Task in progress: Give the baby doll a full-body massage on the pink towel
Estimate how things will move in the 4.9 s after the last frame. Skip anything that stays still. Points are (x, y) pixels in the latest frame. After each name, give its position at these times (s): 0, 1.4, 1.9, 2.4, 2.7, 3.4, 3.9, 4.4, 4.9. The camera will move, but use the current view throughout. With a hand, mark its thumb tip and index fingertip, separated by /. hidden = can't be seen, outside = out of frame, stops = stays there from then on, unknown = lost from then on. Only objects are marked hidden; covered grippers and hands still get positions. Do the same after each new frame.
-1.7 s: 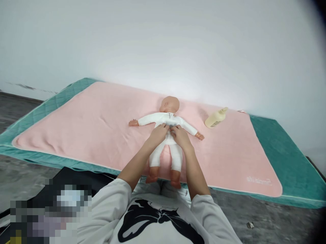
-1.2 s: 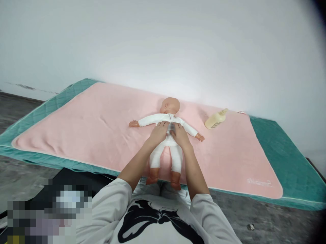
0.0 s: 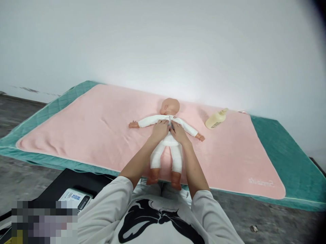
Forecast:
left hand: (169, 126)/(169, 122) (169, 135)/(168, 134) (167, 131)/(167, 131) (167, 133)/(169, 129) (169, 130)/(170, 125) (169, 129)/(170, 124) (168, 128)/(170, 123) (166, 138)/(169, 134) (167, 144)/(169, 139)
right hand: (170, 128)/(171, 121) (173, 137)/(168, 135) (173, 135)/(169, 132) (171, 134)/(167, 129) (172, 132)/(169, 124) (172, 131)/(169, 123) (171, 128)/(167, 123) (173, 139)/(169, 131) (170, 141)/(167, 136)

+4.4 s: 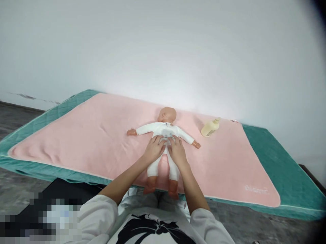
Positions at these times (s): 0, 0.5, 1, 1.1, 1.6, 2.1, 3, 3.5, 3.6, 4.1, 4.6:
left hand: (164, 146)/(166, 142) (165, 151)/(167, 147) (165, 146)/(165, 144) (165, 145)/(165, 144) (166, 143)/(166, 140) (166, 142)/(166, 141) (166, 139)/(168, 135) (167, 137)/(168, 133) (166, 137)/(168, 133) (167, 134)/(168, 131) (167, 134)/(169, 129)
right hand: (170, 146)/(167, 138) (168, 149)/(165, 144) (169, 147)/(166, 141) (168, 146)/(165, 142) (170, 144)/(167, 139) (169, 143)/(166, 140) (170, 142)/(168, 134) (170, 140)/(167, 132) (170, 140)/(167, 132) (169, 136)/(166, 130) (169, 134)/(166, 129)

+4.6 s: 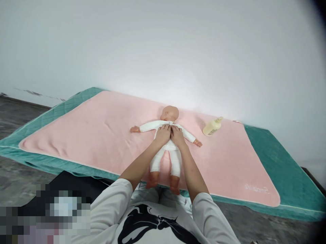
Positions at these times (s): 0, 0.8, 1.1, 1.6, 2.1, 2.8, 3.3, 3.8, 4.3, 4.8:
left hand: (170, 131)/(171, 127) (166, 144)/(169, 139) (167, 145)/(169, 143) (167, 142)/(168, 140) (167, 142)/(168, 140) (168, 138)/(169, 136) (168, 134)/(170, 132) (169, 133)/(171, 128) stops
right hand: (172, 131)/(169, 126) (172, 144)/(170, 138) (172, 146)/(168, 143) (172, 143)/(169, 139) (172, 142)/(168, 140) (172, 139)/(168, 136) (173, 137)/(169, 131) (173, 136)/(170, 128) (173, 134)/(170, 128) (172, 133)/(168, 129)

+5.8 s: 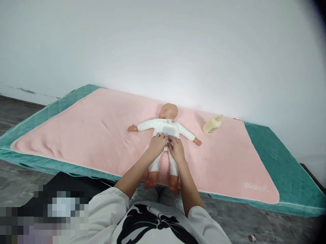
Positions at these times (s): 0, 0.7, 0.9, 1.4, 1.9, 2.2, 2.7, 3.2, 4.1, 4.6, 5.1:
left hand: (166, 144)/(166, 140) (165, 139)/(165, 136) (165, 137)/(165, 136) (166, 134)/(168, 131) (167, 134)/(168, 128) (167, 134)/(168, 130) (168, 130)/(168, 127) (168, 129)/(168, 127) (168, 127)/(168, 125) (169, 130)/(170, 125) (168, 143)/(170, 142)
right hand: (170, 143)/(167, 139) (170, 139)/(166, 136) (169, 139)/(166, 136) (171, 136)/(167, 131) (172, 135)/(168, 128) (171, 135)/(168, 129) (172, 132)/(168, 127) (171, 130)/(169, 126) (170, 128)/(169, 123) (171, 130)/(170, 124) (174, 144)/(168, 141)

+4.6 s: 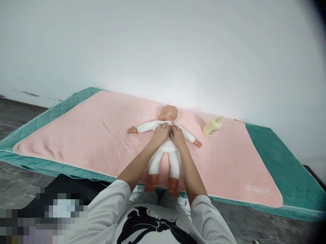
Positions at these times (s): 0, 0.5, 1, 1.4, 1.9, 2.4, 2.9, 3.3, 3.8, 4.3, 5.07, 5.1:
left hand: (169, 132)/(170, 127) (168, 145)/(170, 144) (167, 143)/(169, 142) (166, 142)/(168, 142) (165, 138)/(167, 138) (166, 135)/(168, 131) (167, 134)/(170, 130) (167, 134)/(169, 131) (168, 132)/(169, 129) (166, 130)/(169, 126) (165, 148)/(166, 143) (165, 150)/(166, 145)
right hand: (171, 132)/(170, 126) (174, 146)/(168, 143) (173, 144)/(168, 141) (172, 143)/(168, 141) (172, 140)/(167, 138) (172, 137)/(168, 129) (172, 135)/(168, 128) (170, 134)/(167, 129) (170, 131)/(167, 128) (169, 129)/(168, 125) (170, 147)/(168, 141) (170, 148)/(168, 143)

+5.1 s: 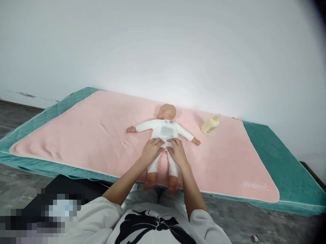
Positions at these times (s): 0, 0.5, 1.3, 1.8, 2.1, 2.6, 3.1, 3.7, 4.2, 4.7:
left hand: (163, 148)/(164, 143) (164, 146)/(164, 144) (163, 139)/(165, 135) (164, 138)/(166, 134) (166, 135)/(168, 130) (166, 133)/(168, 129) (165, 132)/(166, 128) (165, 129)/(166, 128) (162, 136)/(167, 131) (164, 149)/(165, 144)
right hand: (168, 147)/(166, 141) (167, 146)/(165, 142) (170, 138)/(166, 134) (170, 137)/(166, 132) (171, 135)/(166, 128) (170, 133)/(166, 127) (168, 131)/(166, 126) (167, 129)/(165, 127) (169, 136)/(168, 130) (167, 148)/(166, 143)

